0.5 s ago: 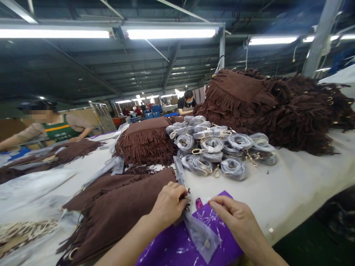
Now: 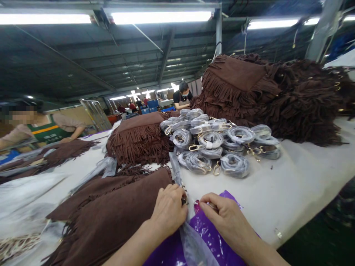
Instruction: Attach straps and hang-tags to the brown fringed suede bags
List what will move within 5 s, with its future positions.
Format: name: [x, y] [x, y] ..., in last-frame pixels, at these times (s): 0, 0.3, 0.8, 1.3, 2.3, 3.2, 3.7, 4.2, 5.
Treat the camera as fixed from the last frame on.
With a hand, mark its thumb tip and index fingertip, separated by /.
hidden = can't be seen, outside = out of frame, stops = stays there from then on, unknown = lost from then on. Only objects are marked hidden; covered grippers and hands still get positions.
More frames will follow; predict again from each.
brown fringed suede bag: [118, 218] [117, 215] [113, 217] [115, 217] [116, 215] [113, 218] [114, 221] [106, 226] [109, 226]
brown card hang-tag with string: hidden hidden hidden hidden hidden [222, 238] [221, 234] [211, 233] [209, 233]
left hand: [182, 204]/[185, 203] [183, 202]/[184, 201] [186, 200]/[186, 202] [181, 192]/[180, 197] [179, 191]/[180, 194] [179, 193]/[181, 196] [178, 197]/[183, 197] [164, 203]/[165, 206] [172, 197]/[177, 199]
right hand: [201, 204]/[200, 212] [194, 196]/[193, 204] [194, 190]/[195, 197] [191, 195]/[192, 201] [187, 192]/[188, 198] [182, 195]/[181, 201] [182, 194]/[183, 199] [183, 196]/[179, 197] [178, 196]/[175, 200]

